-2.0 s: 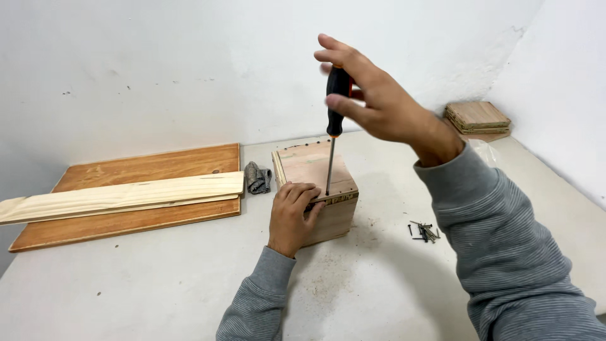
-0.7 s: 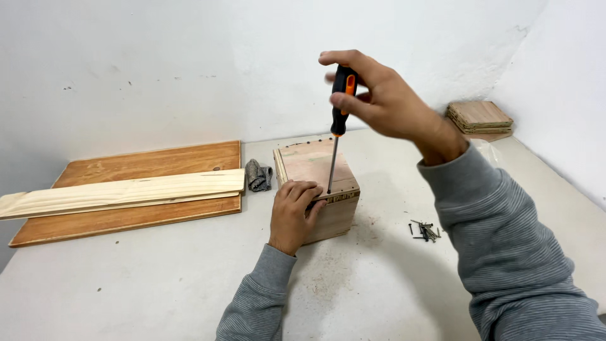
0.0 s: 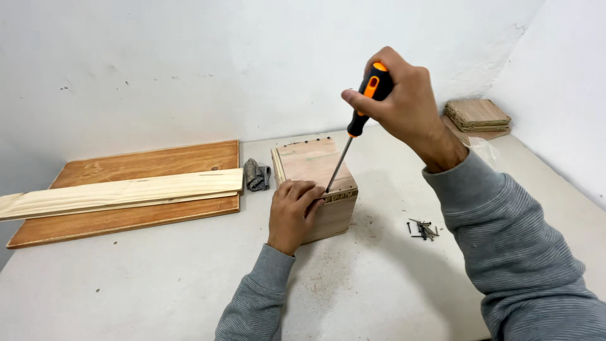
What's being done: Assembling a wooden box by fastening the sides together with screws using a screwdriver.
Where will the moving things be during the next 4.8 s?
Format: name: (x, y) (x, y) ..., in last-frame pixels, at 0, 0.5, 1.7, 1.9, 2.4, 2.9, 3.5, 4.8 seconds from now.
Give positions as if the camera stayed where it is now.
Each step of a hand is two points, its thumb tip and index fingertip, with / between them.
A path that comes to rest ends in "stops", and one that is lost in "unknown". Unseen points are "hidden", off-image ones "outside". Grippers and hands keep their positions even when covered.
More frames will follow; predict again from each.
black and orange screwdriver: (355, 129) (392, 171) (376, 202) (376, 202) (376, 202) (376, 202) hidden hidden
right hand: (344, 95)/(371, 80) (401, 174)/(416, 168) (343, 181)/(321, 179) (337, 182)/(317, 184) (413, 219)/(413, 210) (412, 216)/(414, 215) (343, 180)/(345, 181) (332, 185)/(331, 182)

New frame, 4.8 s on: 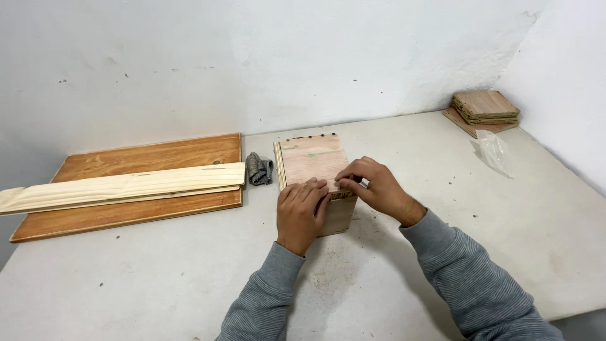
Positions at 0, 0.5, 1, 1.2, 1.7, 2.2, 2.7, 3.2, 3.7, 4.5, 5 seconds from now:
black and orange screwdriver: hidden hidden hidden hidden (382, 197) (418, 158) (376, 104) (364, 105) (361, 113) (365, 110) (360, 109)
left hand: (329, 194)/(328, 189) (330, 194)/(328, 188) (330, 194)/(328, 189) (330, 194)/(328, 189) (330, 199)/(336, 191) (338, 201)/(345, 188) stops
right hand: (337, 180)/(336, 176) (337, 184)/(340, 180) (335, 182)/(337, 181) (334, 182)/(340, 184) (393, 219)/(402, 207) (422, 129)/(432, 117) (390, 49)/(407, 20) (364, 52)/(383, 19) (357, 68)/(379, 38) (364, 59)/(379, 33) (353, 63)/(363, 31)

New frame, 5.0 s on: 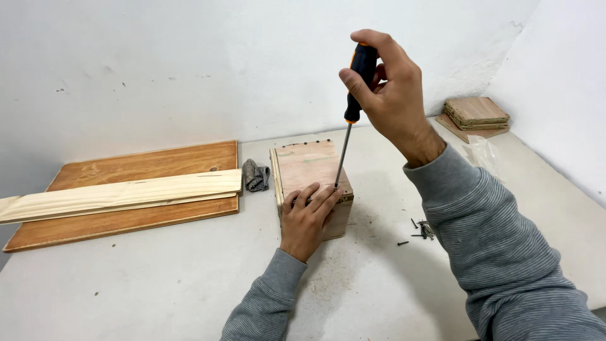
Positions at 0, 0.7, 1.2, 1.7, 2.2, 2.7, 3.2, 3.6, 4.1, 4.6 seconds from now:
left hand: (333, 204)/(341, 190) (333, 204)/(340, 189) (332, 203)/(339, 191) (329, 204)/(336, 193) (325, 204)/(333, 189) (327, 206)/(320, 188) stops
right hand: (345, 70)/(354, 40) (351, 80)/(352, 44) (342, 84)/(359, 45) (362, 82)/(351, 46) (340, 92)/(351, 47) (344, 88)/(358, 51) (359, 94)/(352, 48) (348, 94)/(355, 55) (345, 87)/(345, 58) (343, 84)/(329, 47)

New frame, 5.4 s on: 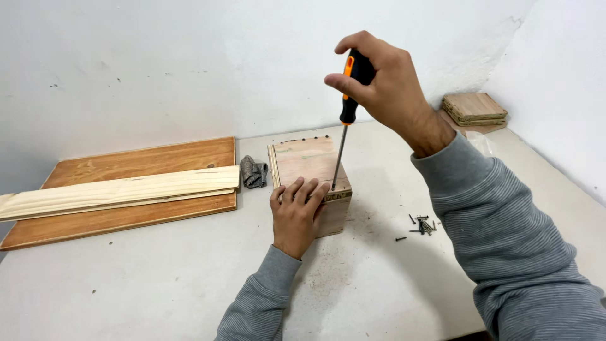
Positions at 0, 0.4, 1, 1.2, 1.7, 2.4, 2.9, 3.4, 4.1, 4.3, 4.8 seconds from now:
black and orange screwdriver: (347, 117) (346, 119) (347, 120) (351, 121) (344, 123) (348, 124) (346, 127) (345, 124) (344, 122) (394, 107) (385, 236)
right hand: (326, 80)/(338, 56) (348, 89)/(328, 56) (348, 74)/(334, 58) (333, 81)/(345, 63) (348, 79)/(328, 51) (341, 83)/(335, 63) (347, 87)/(327, 66) (332, 85)/(330, 67) (337, 88)/(334, 50) (397, 56)/(417, 19) (361, 207)/(369, 197)

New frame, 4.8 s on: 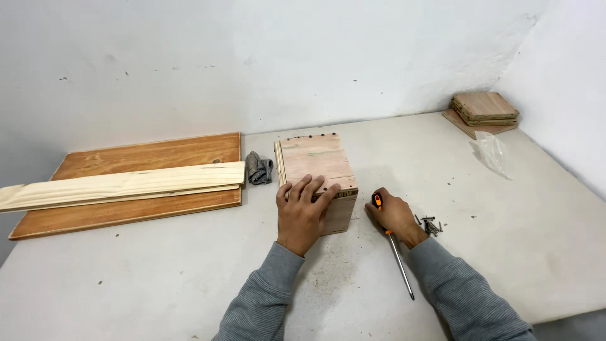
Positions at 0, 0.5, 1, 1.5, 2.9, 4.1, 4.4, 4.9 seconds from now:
black and orange screwdriver: (390, 236) (386, 235) (386, 235) (386, 235) (386, 229) (413, 181) (426, 125) (397, 112)
small dark screw: (407, 234) (406, 228) (406, 222) (346, 181) (351, 186) (352, 184) stops
left hand: (330, 200)/(338, 186) (330, 203)/(335, 187) (329, 202)/(335, 187) (329, 202)/(334, 186) (339, 204)/(344, 185) (351, 184)/(347, 183) stops
right hand: (366, 206)/(375, 197) (409, 239)/(402, 232) (406, 224)/(404, 217) (349, 180)/(346, 173) (370, 202)/(375, 179) (417, 148)/(431, 112) (450, 90)/(491, 53) (404, 69)/(438, 31)

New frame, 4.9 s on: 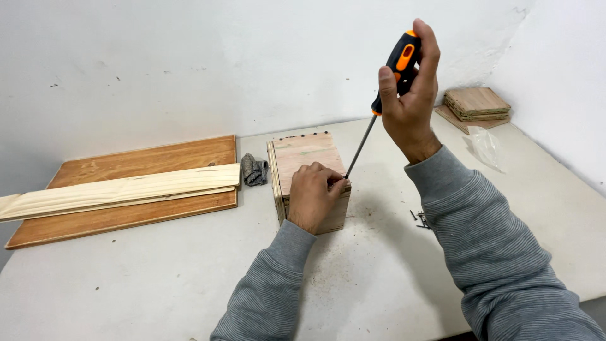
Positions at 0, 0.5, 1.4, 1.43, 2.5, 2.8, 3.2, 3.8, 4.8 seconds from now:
black and orange screwdriver: (379, 107) (365, 108) (355, 109) (354, 109) (353, 112) (355, 113) (361, 114) (355, 121) (346, 123)
left hand: (346, 181)/(341, 180) (345, 181)/(341, 180) (343, 181)/(340, 179) (344, 181)/(340, 179) (345, 180)/(339, 180) (342, 179)/(339, 178) (341, 181)/(338, 176) (327, 192)/(328, 180) (324, 194)/(326, 184)
right hand: (386, 66)/(417, 27) (367, 70)/(394, 29) (347, 71)/(359, 30) (348, 71)/(361, 29) (364, 73)/(350, 36) (362, 72)/(349, 37) (345, 86)/(358, 43) (362, 90)/(350, 52) (356, 89)/(335, 45)

